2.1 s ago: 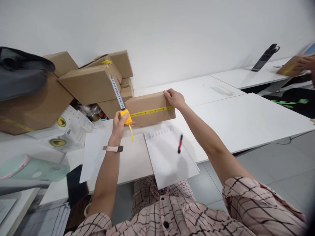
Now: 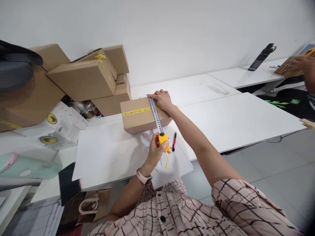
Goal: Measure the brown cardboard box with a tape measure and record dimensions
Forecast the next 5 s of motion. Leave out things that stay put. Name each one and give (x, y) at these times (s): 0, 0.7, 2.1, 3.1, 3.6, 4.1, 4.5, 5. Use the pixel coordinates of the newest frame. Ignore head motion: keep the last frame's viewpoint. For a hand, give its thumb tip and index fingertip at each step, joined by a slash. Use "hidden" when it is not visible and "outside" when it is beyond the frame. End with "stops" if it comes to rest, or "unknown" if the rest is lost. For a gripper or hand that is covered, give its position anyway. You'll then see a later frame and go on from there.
yellow tape measure: (164, 142) (120, 140) (152, 164) (127, 112) stops
red and black pen: (174, 142) (174, 142) (174, 142) (177, 135) (158, 130) stops
left hand: (168, 140)/(164, 134) (117, 137)/(119, 132) (155, 174)/(149, 151) (147, 147)/(149, 143) (154, 152)/(153, 144) (154, 152)/(154, 143) (156, 150)/(155, 141) (157, 150)/(155, 141)
right hand: (154, 97)/(147, 95) (160, 96)/(164, 96) (163, 143)/(159, 144) (167, 131)/(169, 132) (149, 130)/(151, 132) (151, 132)/(155, 134) stops

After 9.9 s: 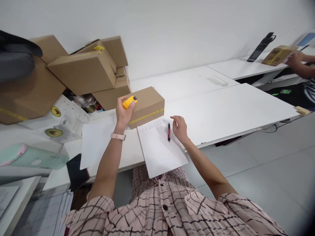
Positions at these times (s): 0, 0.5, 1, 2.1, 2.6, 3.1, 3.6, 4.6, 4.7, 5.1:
yellow tape measure: (129, 102) (126, 104) hidden (110, 110) (143, 131) (143, 115) (141, 116) (144, 119) (144, 120) (140, 122)
left hand: (134, 101)/(128, 98) (123, 100)/(121, 98) unknown
right hand: (174, 120)/(168, 117) (150, 93)/(152, 92) (157, 91)/(159, 91) (155, 92)/(159, 95) (144, 84)/(145, 89) (148, 102)/(148, 99) (149, 99)/(149, 100) (139, 92)/(137, 93) (138, 92)/(137, 93) (142, 85)/(140, 83)

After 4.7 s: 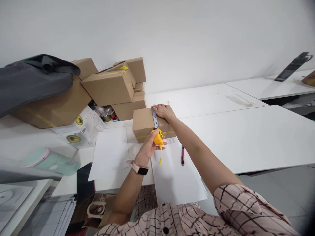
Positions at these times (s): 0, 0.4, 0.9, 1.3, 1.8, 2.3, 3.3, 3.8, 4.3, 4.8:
brown cardboard box with yellow tape: (153, 123) (153, 123) (155, 124) (154, 118) (153, 115) (153, 117) stops
yellow tape measure: (157, 137) (153, 139) (132, 134) (143, 132) (159, 145) (160, 147) (163, 147) (162, 144) (164, 143) (162, 147)
left hand: (159, 129)/(161, 132) (152, 133)/(154, 133) (133, 130)/(133, 128) (146, 128)/(143, 123) (163, 142)/(161, 138) (163, 144)/(162, 140) (167, 144)/(164, 140) (165, 141)/(163, 137) (168, 142)/(165, 137) (164, 146)/(161, 139)
right hand: (154, 108)/(152, 109) (159, 102)/(157, 100) (172, 115)/(173, 111) (166, 102)/(164, 104) (165, 99)/(161, 102) (159, 98)/(161, 104) (155, 99)/(161, 102) (157, 100)/(153, 101) (154, 99)/(154, 103) (154, 100)/(155, 104)

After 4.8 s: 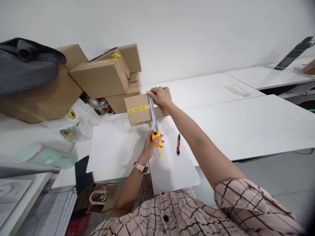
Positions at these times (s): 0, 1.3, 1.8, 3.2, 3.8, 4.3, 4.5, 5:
yellow tape measure: (157, 138) (131, 148) (127, 147) stops
red and black pen: (178, 144) (178, 145) (177, 131) (169, 133) stops
left hand: (159, 137)/(156, 131) (137, 153)/(129, 140) (149, 148)/(149, 141) (163, 149)/(164, 142) stops
right hand: (148, 91)/(150, 96) (177, 138)/(182, 136) (174, 134)/(174, 130) (162, 134)/(167, 136) stops

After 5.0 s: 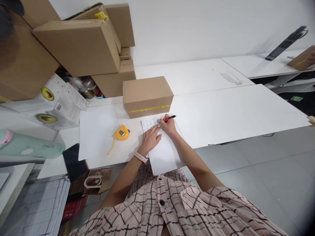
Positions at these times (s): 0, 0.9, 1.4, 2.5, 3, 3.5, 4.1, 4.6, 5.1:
brown cardboard box with yellow tape: (148, 97) (148, 97) (148, 97) (148, 97) (148, 97) (148, 97) (151, 96) (153, 104) (153, 103)
yellow tape measure: (122, 133) (122, 133) (122, 133) (145, 123) (122, 94) (117, 93) (112, 91) (120, 98) (120, 97)
red and black pen: (168, 119) (169, 118) (169, 119) (191, 130) stops
left hand: (160, 135)/(161, 128) (160, 135)/(160, 128) (160, 135)/(160, 128) (142, 123)/(145, 120) (120, 88)/(120, 90) unknown
right hand: (161, 120)/(165, 122) (162, 119)/(166, 122) (162, 120)/(165, 122) (168, 117)/(163, 118) (174, 78)/(175, 81) (165, 84)/(167, 86) (171, 78)/(175, 82) (172, 89)/(175, 93) (173, 87)/(175, 92)

